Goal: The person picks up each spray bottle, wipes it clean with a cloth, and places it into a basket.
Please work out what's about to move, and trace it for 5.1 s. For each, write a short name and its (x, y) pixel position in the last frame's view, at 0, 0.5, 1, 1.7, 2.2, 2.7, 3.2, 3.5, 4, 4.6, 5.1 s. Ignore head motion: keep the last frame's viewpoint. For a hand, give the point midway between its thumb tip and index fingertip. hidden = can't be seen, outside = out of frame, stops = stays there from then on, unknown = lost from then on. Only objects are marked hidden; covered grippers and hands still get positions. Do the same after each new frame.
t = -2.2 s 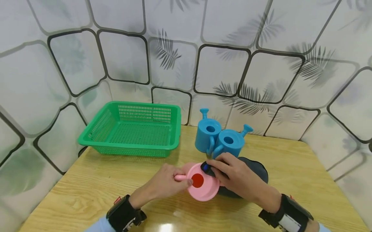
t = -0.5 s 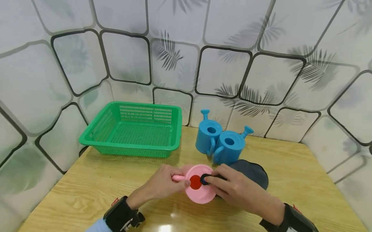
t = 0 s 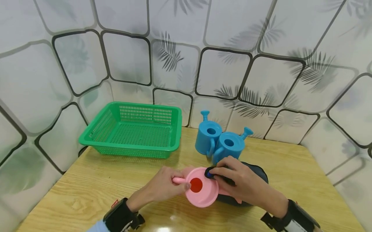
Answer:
pink watering can: (201, 186) (200, 185) (198, 181) (196, 178) (196, 179) (196, 180) (199, 186) (199, 181) (204, 186) (207, 190) (201, 178)
dark grey and blue cloth: (247, 179) (239, 185) (241, 169) (247, 174) (246, 174) (249, 173) (233, 178) (233, 178) (240, 187) (246, 183) (247, 179)
left hand: (184, 188) (184, 187) (182, 184) (183, 180) (183, 180) (181, 183) (182, 187) (182, 188) (187, 201) (190, 203) (187, 196)
right hand: (212, 179) (221, 168) (215, 168) (210, 194) (213, 195) (216, 186) (217, 174) (216, 180) (216, 171) (206, 176) (202, 201)

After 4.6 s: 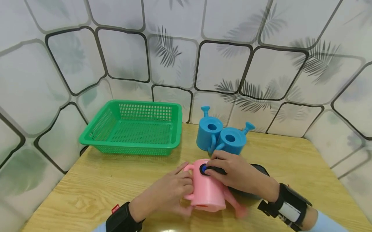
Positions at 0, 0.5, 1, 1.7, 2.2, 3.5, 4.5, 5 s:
pink watering can: (208, 187) (202, 176) (202, 179) (207, 188) (206, 188) (200, 181) (205, 188) (205, 188)
dark grey and blue cloth: (247, 180) (248, 176) (249, 176) (242, 191) (242, 190) (246, 179) (238, 191) (238, 191)
left hand: (191, 201) (187, 194) (185, 196) (188, 204) (188, 203) (182, 198) (186, 205) (186, 205)
right hand: (206, 174) (203, 198) (205, 191) (214, 166) (215, 166) (209, 204) (218, 172) (218, 170)

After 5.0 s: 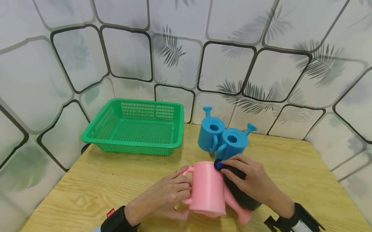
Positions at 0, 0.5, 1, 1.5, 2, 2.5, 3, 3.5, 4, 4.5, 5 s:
pink watering can: (208, 188) (203, 180) (201, 177) (202, 181) (204, 187) (204, 185) (202, 180) (200, 175) (199, 176) (203, 184) (205, 188)
dark grey and blue cloth: (241, 191) (251, 178) (251, 179) (252, 178) (240, 191) (240, 191) (243, 185) (248, 179) (249, 179) (247, 183) (241, 193)
left hand: (188, 204) (185, 197) (183, 194) (183, 198) (185, 202) (185, 202) (183, 197) (182, 193) (181, 194) (183, 200) (185, 203)
right hand: (221, 170) (216, 192) (218, 200) (217, 186) (221, 168) (224, 166) (219, 177) (218, 200) (220, 198) (224, 185) (228, 173)

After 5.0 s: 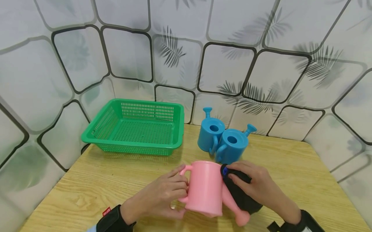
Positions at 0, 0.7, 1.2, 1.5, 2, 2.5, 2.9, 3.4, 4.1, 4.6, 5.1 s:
pink watering can: (205, 188) (204, 187) (200, 183) (198, 181) (198, 182) (202, 185) (203, 185) (172, 141) (111, 119) (116, 125) (120, 126)
dark grey and blue cloth: (241, 193) (243, 193) (246, 182) (245, 182) (245, 182) (247, 180) (247, 181) (246, 182) (247, 184) stops
left hand: (185, 204) (184, 203) (179, 200) (178, 198) (178, 199) (182, 201) (182, 200) (162, 160) (105, 130) (105, 134) unknown
right hand: (228, 174) (227, 182) (232, 198) (234, 202) (232, 205) (226, 197) (229, 189) (232, 194) (235, 201) (235, 202) (234, 207)

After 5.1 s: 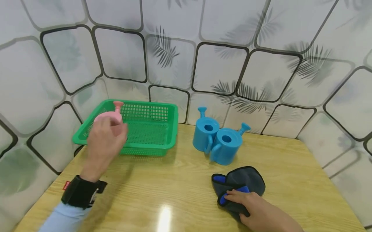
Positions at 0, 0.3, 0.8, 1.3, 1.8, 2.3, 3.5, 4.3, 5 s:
dark grey and blue cloth: (239, 184) (238, 185) (239, 185) (248, 185) (231, 169) (233, 178) (252, 189) (249, 189) (258, 191)
blue watering can: (226, 146) (226, 146) (222, 152) (194, 172) (205, 175) (205, 178) (202, 170) (201, 182) (200, 182)
right hand: (229, 206) (224, 213) (226, 206) (259, 159) (216, 158) (211, 165) (198, 192) (211, 166) (205, 175)

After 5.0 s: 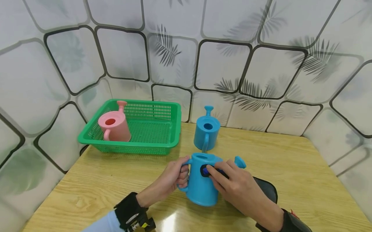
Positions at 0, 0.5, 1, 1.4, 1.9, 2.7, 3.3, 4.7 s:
dark grey and blue cloth: (262, 189) (255, 190) (253, 191) (253, 191) (259, 191) (261, 192) (260, 190) (256, 191)
blue watering can: (203, 180) (202, 172) (200, 170) (200, 170) (203, 179) (201, 181) (201, 179) (199, 176)
left hand: (185, 164) (182, 161) (179, 159) (179, 160) (183, 165) (182, 165) (180, 164) (179, 163)
right hand: (208, 174) (201, 190) (198, 200) (199, 198) (205, 183) (215, 168) (209, 177) (202, 191)

